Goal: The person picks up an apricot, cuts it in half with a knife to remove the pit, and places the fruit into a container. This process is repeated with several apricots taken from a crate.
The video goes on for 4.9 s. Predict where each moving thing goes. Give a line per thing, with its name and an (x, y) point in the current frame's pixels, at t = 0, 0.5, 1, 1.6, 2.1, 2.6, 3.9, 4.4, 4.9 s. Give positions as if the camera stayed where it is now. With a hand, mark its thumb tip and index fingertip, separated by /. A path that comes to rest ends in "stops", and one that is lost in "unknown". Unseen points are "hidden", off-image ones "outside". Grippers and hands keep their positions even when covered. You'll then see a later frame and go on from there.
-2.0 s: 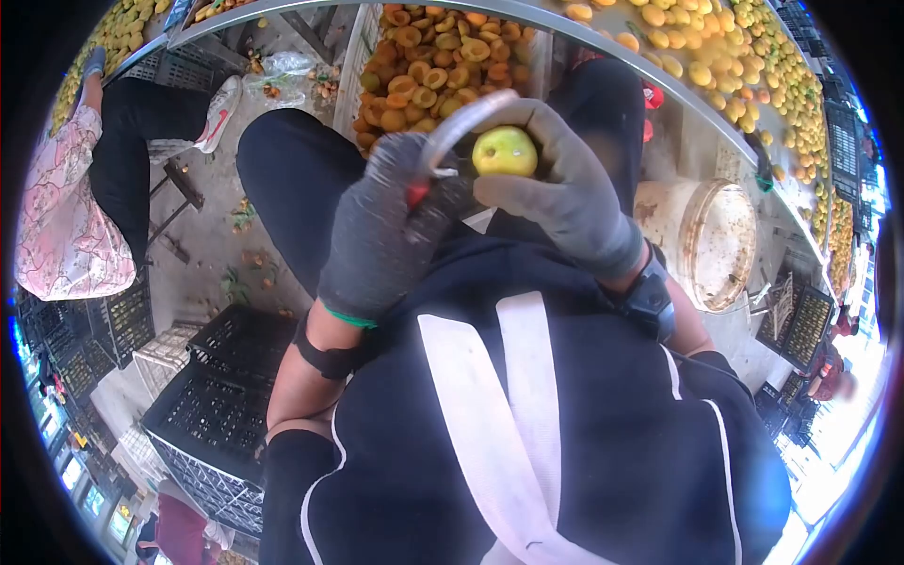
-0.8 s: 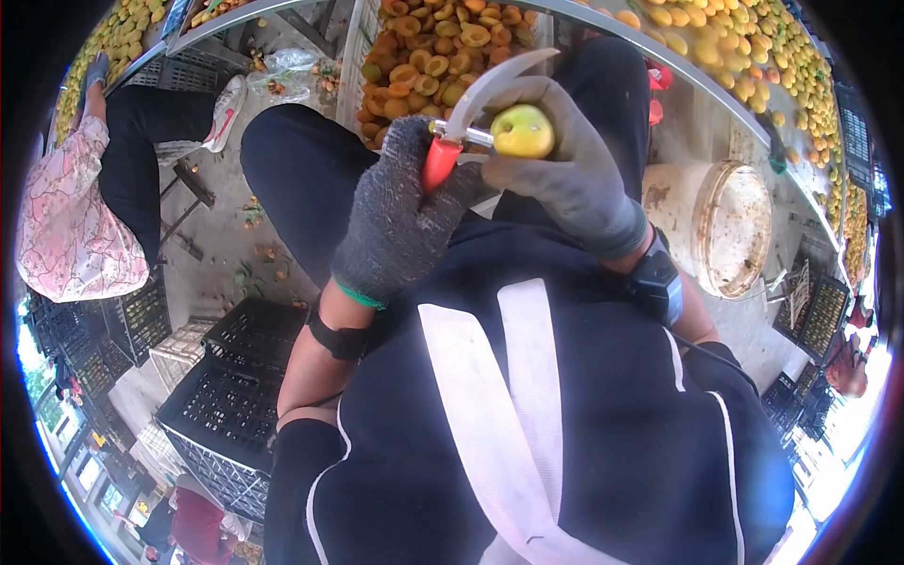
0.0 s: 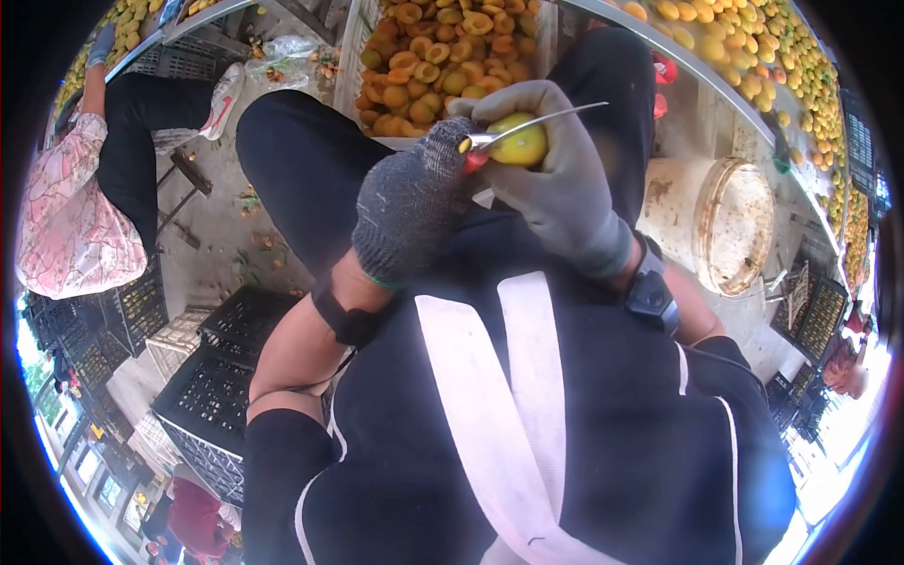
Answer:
curved knife with red handle: (477, 150) (454, 107) (324, 75) (432, 170) (450, 183) (455, 169) (350, 67) (464, 117) (476, 159)
yellow-green apricot: (517, 140) (505, 106) (583, 60) (565, 110) (555, 129) (550, 115) (587, 21) (590, 75) (588, 110)
left hand: (485, 171)/(476, 123) (483, 151)/(456, 102) (399, 122)/(376, 84) (481, 177)/(462, 113) (456, 183)/(460, 137) (470, 175)/(466, 134) (421, 75)/(425, 68) (507, 136)/(490, 118) (505, 180)/(499, 145)
right hand: (480, 168)/(486, 110) (474, 147)/(474, 88) (574, 75)/(552, 15) (527, 164)/(520, 73) (509, 174)/(505, 102) (523, 169)/(508, 84) outside (552, 129)/(549, 33) (536, 163)/(546, 91)

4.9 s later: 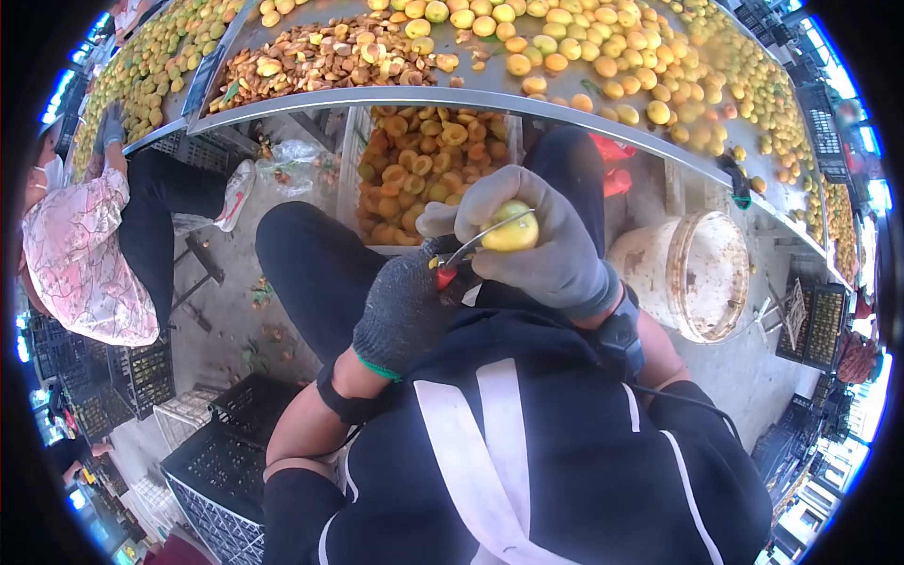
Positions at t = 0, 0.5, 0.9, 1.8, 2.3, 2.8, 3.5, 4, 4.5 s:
curved knife with red handle: (449, 266) (442, 268) (441, 245) (365, 194) (438, 242) (430, 258) (424, 214) (425, 228) (416, 228)
yellow-green apricot: (508, 227) (485, 230) (471, 207) (514, 158) (490, 202) (475, 228) (456, 202) (451, 226) (438, 223)
left hand: (471, 280)/(465, 253) (470, 281)/(471, 248) (481, 254)/(476, 225) (399, 205)/(402, 192) (451, 249)/(446, 227) (432, 251)/(433, 218) (443, 223)/(436, 190) (466, 265)/(450, 206) (438, 235)/(427, 195)
right hand: (478, 269)/(478, 221) (451, 268)/(453, 222) (432, 240)/(435, 187) (535, 164)/(505, 133) (471, 227)/(472, 176) (456, 258)/(453, 216) (424, 241)/(429, 162) (413, 260)/(415, 215) (405, 250)/(404, 209)

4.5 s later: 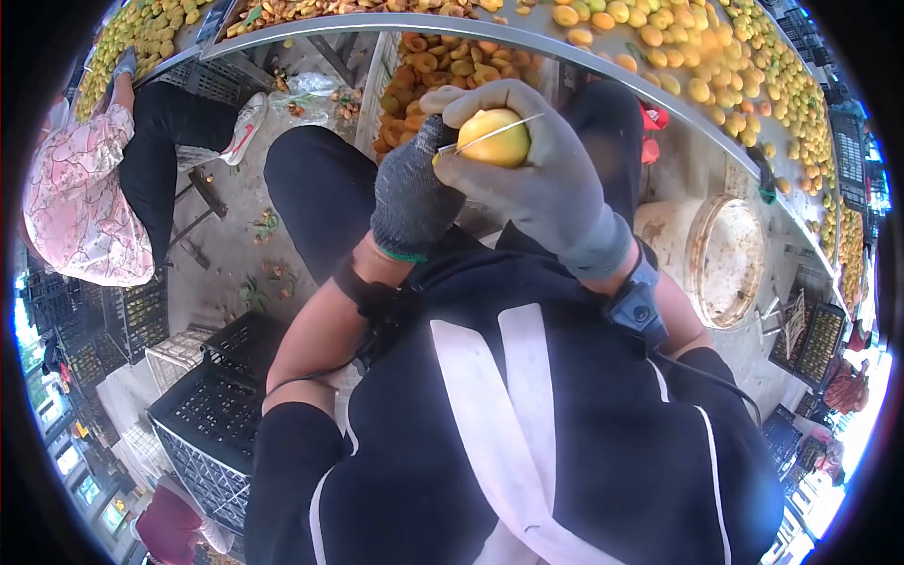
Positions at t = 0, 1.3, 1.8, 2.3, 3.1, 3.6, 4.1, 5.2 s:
curved knife with red handle: (455, 151) (461, 141) (448, 129) (463, 139) (456, 109) (400, 89) (402, 79) (407, 26)
yellow-green apricot: (493, 138) (503, 131) (487, 105) (489, 124) (529, 101) (502, 136) (469, 217) (493, 194)
left hand: (479, 161)/(472, 117) (478, 152)/(475, 120) (477, 142)/(472, 111) (475, 142)/(471, 111) (486, 131)/(476, 150) (445, 108)/(444, 115) (470, 104)/(466, 100) (456, 17)/(488, 28)
right hand: (449, 165)/(456, 118) (470, 157)/(487, 82) (471, 132)/(513, 19) (440, 153)/(449, 82) (537, 106)/(496, 62) (496, 129)/(483, 126) (464, 219)/(444, 208) (498, 142)/(465, 159)

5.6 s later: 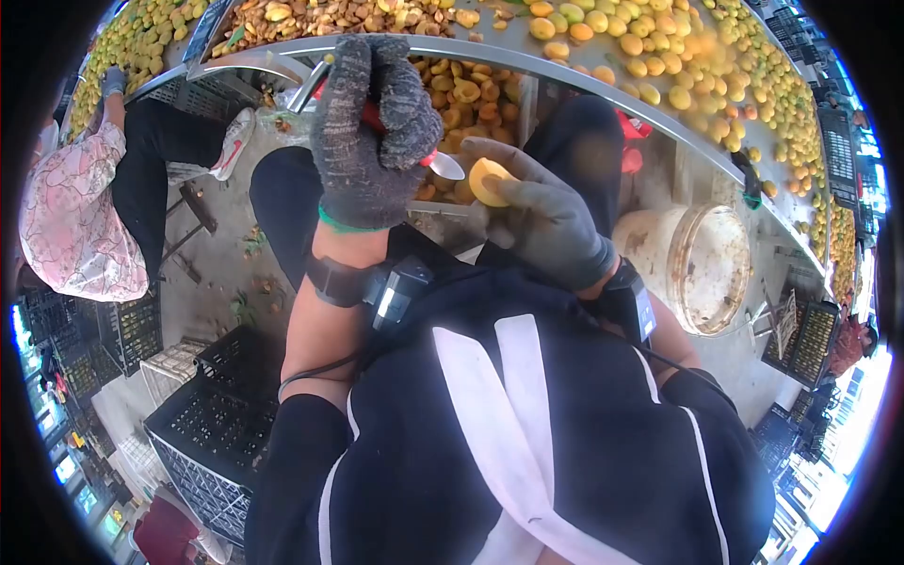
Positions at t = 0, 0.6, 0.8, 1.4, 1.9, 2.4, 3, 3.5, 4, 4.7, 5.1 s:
curved knife with red handle: (332, 99) (334, 117) (342, 119) (467, 198) (389, 130) (347, 150) (348, 157) (367, 145) (365, 132) (377, 129) (382, 124)
yellow-green apricot: (492, 182) (501, 166) (513, 171) (549, 175) (558, 153) (488, 200) (469, 226) (470, 230) (471, 219) (475, 219) (482, 215)
left hand: (341, 58)/(395, 51) (348, 80)/(404, 79) (361, 88)/(417, 88) (464, 193)/(445, 183) (447, 119)/(433, 154) (368, 119)/(406, 123) (401, 148)/(418, 147) (408, 132)/(434, 138) (385, 100)/(420, 109) (405, 100)/(430, 104) (433, 102)/(456, 111)
right hand: (505, 183)/(469, 156) (509, 187)/(488, 147) (522, 187)/(489, 152) (521, 171)/(507, 153) (576, 130)/(526, 134) (488, 207)/(466, 172) (461, 239)/(439, 212) (463, 244)/(441, 207) (454, 238)/(447, 200) (457, 235)/(469, 181) (452, 245)/(448, 215)

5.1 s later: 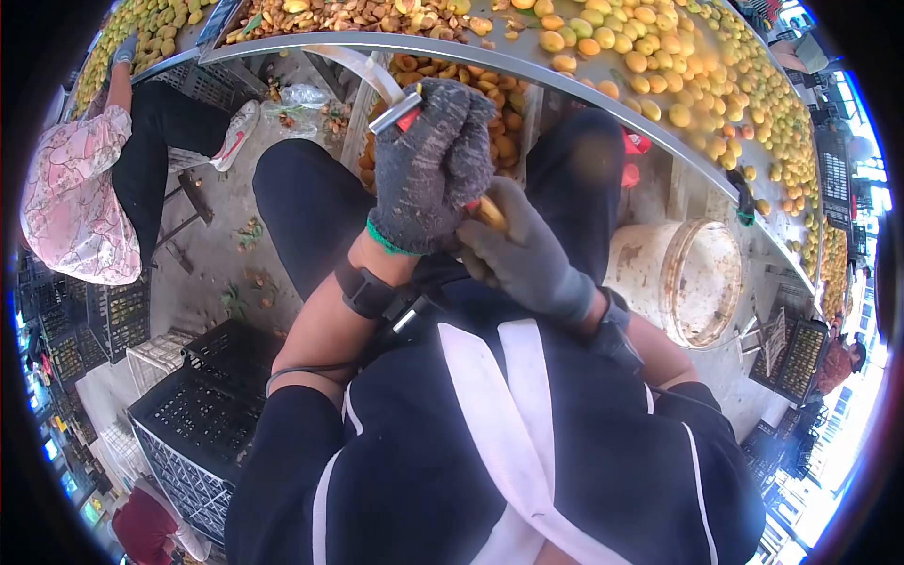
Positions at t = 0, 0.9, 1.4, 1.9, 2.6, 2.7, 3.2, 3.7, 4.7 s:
curved knife with red handle: (405, 116) (412, 127) (268, 126) (271, 147) (312, 150) (316, 145) (351, 133) (381, 136) hidden
yellow-green apricot: (490, 213) (479, 234) (470, 44) (473, 142) hidden hidden hidden hidden hidden
left hand: (457, 99)/(477, 110) (449, 99)/(466, 119) (282, 86)/(310, 89) (288, 112)/(307, 120) (321, 126)/(333, 135) (329, 123)/(340, 132) (363, 118)/(372, 126) (398, 124)/(404, 133) (447, 196)/(452, 175)
right hand: (461, 240)/(456, 213) (472, 238)/(462, 202) (470, 6)/(441, 44) (475, 115)/(449, 129) (467, 22)/(473, 25) (464, 16)/(470, 18) (536, 17)/outside (627, 68)/(630, 60) (467, 155)/(458, 160)

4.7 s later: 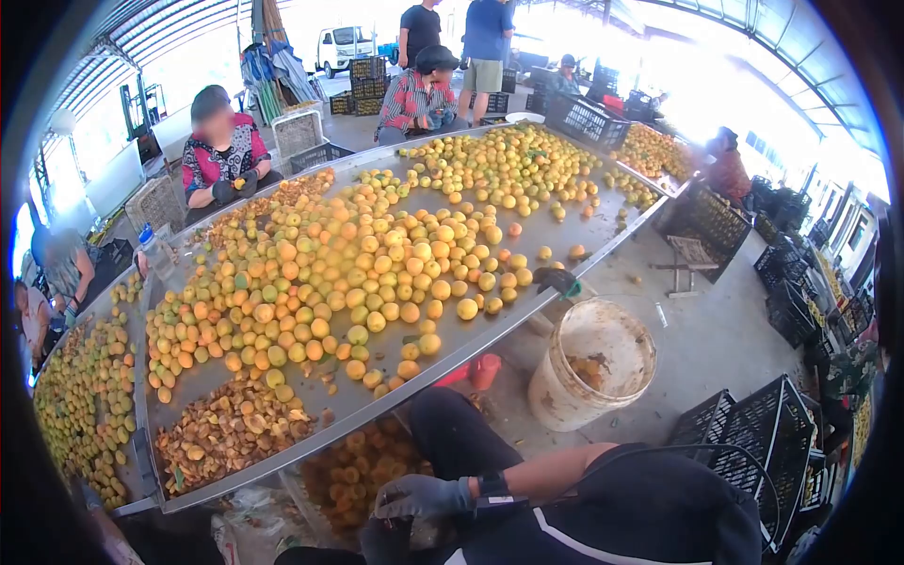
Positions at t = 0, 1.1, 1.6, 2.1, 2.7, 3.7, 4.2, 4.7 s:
curved knife with red handle: hidden (405, 519) (397, 523) (411, 529) (421, 529) (403, 518) (404, 509) (352, 521)
small orange apricot: hidden hidden (423, 505) (427, 513) (429, 517) (422, 512) (419, 510) (416, 474)
left hand: (400, 523)/(390, 508) (428, 524)/(404, 515) (403, 530)/(407, 523) (423, 537)/(412, 528) (436, 535)/(409, 521) (422, 524)/(384, 514) (412, 522)/(388, 507) (385, 526)/(358, 514)
right hand: (381, 513)/(381, 516) (410, 509)/(398, 506) (426, 522)/(401, 502) (434, 533)/(402, 513) (433, 524)/(400, 511) (426, 530)/(405, 505) (417, 525)/(406, 508) (421, 464)/(397, 470)

